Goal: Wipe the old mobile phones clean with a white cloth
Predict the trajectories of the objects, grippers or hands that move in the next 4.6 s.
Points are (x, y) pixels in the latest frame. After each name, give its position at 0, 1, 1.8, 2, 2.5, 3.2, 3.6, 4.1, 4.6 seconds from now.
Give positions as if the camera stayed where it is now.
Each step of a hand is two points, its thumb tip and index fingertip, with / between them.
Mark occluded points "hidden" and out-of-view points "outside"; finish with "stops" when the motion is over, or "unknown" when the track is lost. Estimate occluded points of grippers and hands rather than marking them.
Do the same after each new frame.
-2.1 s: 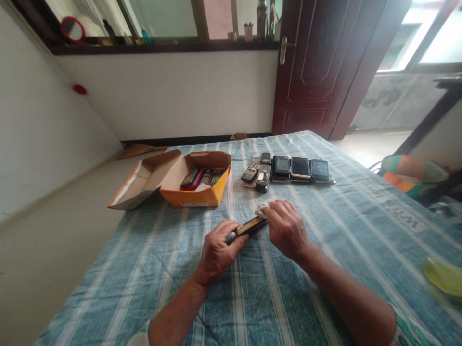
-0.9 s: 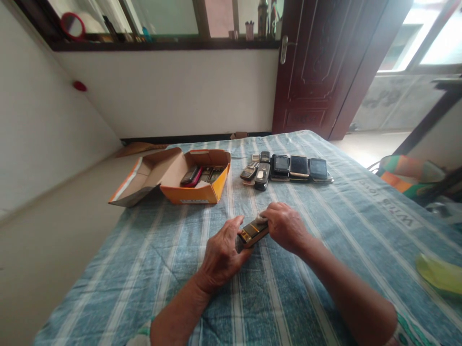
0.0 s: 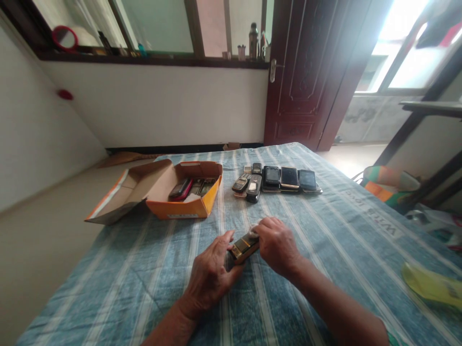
black and gold mobile phone: (243, 247) (246, 239) (239, 235) (241, 234) (239, 234) (247, 224) (247, 223) (246, 224) (235, 240)
white cloth: (254, 231) (259, 216) (254, 214) (235, 232) (254, 212) (259, 209) (258, 210) (256, 208) (235, 219)
left hand: (240, 258)/(236, 233) (238, 252)/(231, 232) (235, 243)/(233, 239) (234, 243)/(232, 244) (234, 242)/(232, 238) (244, 229)/(240, 234) (247, 226)/(244, 230) (253, 223)/(252, 223) (240, 235)/(237, 234)
right hand: (262, 229)/(256, 235) (266, 219)/(257, 222) (256, 225)/(250, 225) (240, 245)/(234, 244) (263, 220)/(250, 218) (266, 217)/(255, 211) (264, 216)/(255, 214) (269, 217)/(255, 210) (248, 230)/(232, 225)

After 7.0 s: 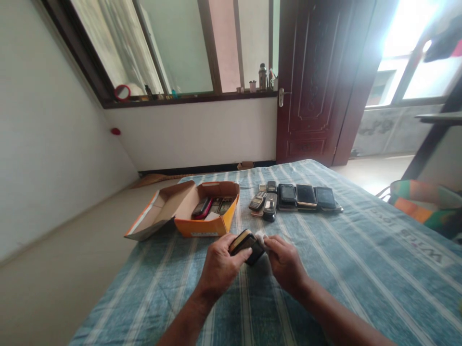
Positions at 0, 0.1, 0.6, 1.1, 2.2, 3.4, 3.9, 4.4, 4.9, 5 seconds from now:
black and gold mobile phone: (245, 245) (246, 244) (245, 245) (245, 244) (247, 246) (258, 245) stops
white cloth: (261, 237) (262, 237) (261, 237) (261, 237) (265, 237) (277, 227) stops
right hand: (270, 247)/(262, 254) (270, 248)/(263, 255) (270, 249)/(257, 248) (271, 248)/(258, 245) (275, 248)/(263, 242) (282, 233)/(275, 227) stops

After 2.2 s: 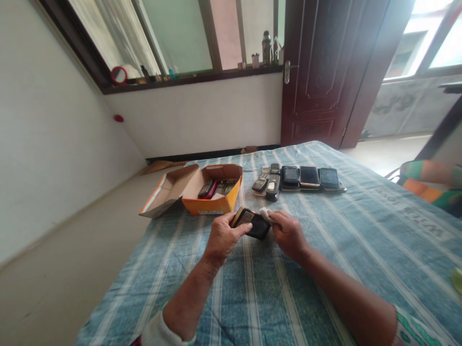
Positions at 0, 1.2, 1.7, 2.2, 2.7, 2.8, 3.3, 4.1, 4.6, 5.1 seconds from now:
black and gold mobile phone: (248, 221) (259, 222) (259, 222) (261, 221) (261, 221) (262, 221) (262, 221) (269, 212) stops
white cloth: (265, 214) (277, 205) (276, 205) (274, 204) (276, 204) (277, 205) (279, 207) (279, 197) (271, 199) (275, 198)
left hand: (252, 225)/(249, 222) (256, 231)/(249, 229) (252, 231)/(249, 225) (252, 230)/(253, 225) (251, 231)/(252, 220) (251, 232)/(252, 219) (250, 232)/(253, 221) (259, 221)/(261, 213) (265, 219)/(266, 211) (264, 219)/(264, 213)
right hand: (275, 223)/(263, 219) (281, 211)/(275, 205) (280, 211)/(274, 206) (280, 211)/(273, 205) (282, 210)/(275, 205) (282, 211)/(275, 206) (285, 212)/(277, 211) (289, 202)/(279, 197) (277, 210)/(269, 207) (281, 205)/(275, 205)

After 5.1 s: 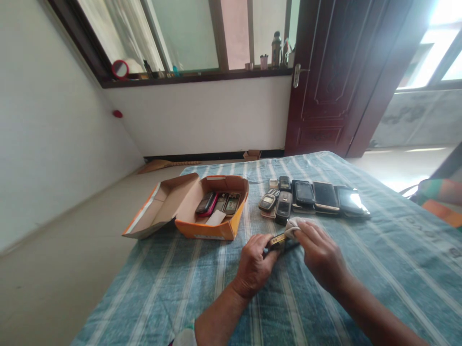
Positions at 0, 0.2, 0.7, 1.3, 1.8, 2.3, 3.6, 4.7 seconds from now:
white cloth: (292, 227) (286, 230) (278, 237) (290, 227) (283, 233) (291, 229) (296, 227) (288, 228)
right hand: (301, 239)/(292, 236) (294, 244)/(286, 241) (284, 255)/(276, 251) (299, 235)/(289, 236) (288, 245)/(280, 244) (300, 234)/(289, 236) (303, 229)/(295, 233) (295, 239)/(286, 239)

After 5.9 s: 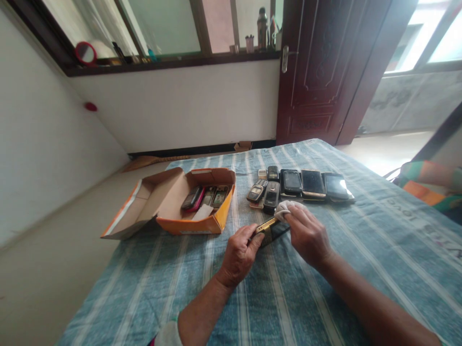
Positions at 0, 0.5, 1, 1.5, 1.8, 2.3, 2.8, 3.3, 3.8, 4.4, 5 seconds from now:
black and gold mobile phone: (269, 230) (267, 235) (271, 234) (271, 243) (273, 246) (277, 243) (276, 247) (271, 236) (268, 235) (275, 229) (267, 236)
white cloth: (282, 210) (268, 221) (283, 214) (273, 229) (274, 234) (283, 230) (275, 236) (279, 219) (277, 216) (291, 206) (267, 222)
left hand: (261, 234)/(263, 227) (262, 235)/(264, 229) (268, 242)/(268, 234) (273, 248)/(273, 244) (275, 252)/(274, 248) (277, 255)/(277, 250) (277, 255)/(276, 253) (271, 243)/(268, 241) (267, 239)/(265, 239) (265, 237)/(264, 236) (266, 237)/(264, 240)
right hand: (290, 219)/(281, 218) (276, 234)/(266, 231) (290, 218)/(281, 221) (283, 230)/(275, 239) (285, 234)/(278, 243) (289, 228)/(284, 236) (282, 237)/(280, 246) (284, 223)/(277, 225) (282, 223)/(275, 225) (302, 212)/(290, 209) (275, 232)/(267, 232)

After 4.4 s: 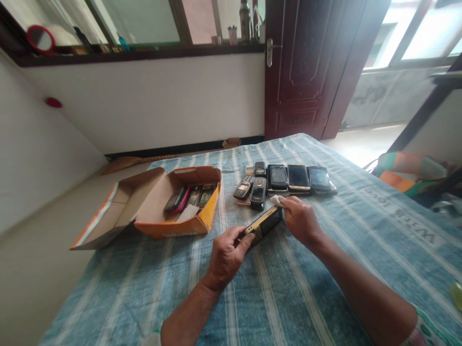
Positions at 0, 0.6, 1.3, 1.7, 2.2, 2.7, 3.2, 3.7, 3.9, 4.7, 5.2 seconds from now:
black and gold mobile phone: (261, 226) (254, 234) (261, 225) (260, 226) (262, 224) (262, 223) (266, 219) (269, 212) (271, 212) (253, 226) (250, 233)
white cloth: (277, 202) (253, 220) (280, 204) (274, 202) (288, 201) (288, 201) (288, 200) (287, 201) (286, 201) (277, 204) (254, 215)
left hand: (252, 235)/(251, 234) (252, 235)/(251, 238) (251, 236)/(251, 234) (251, 235)/(250, 232) (251, 235)/(249, 232) (251, 234)/(249, 229) (264, 221)/(262, 220) (273, 210)/(270, 215) (274, 210)/(270, 214) (251, 231)/(248, 223) (254, 229)/(251, 232)
right hand: (288, 207)/(276, 205) (260, 229)/(253, 230) (286, 208)/(274, 204) (285, 210)/(271, 204) (290, 204)/(285, 195) (289, 201)/(286, 194) (289, 201)/(286, 194) (288, 200)/(286, 196) (288, 200)/(286, 196) (283, 202)/(273, 193) (261, 228)/(252, 224)

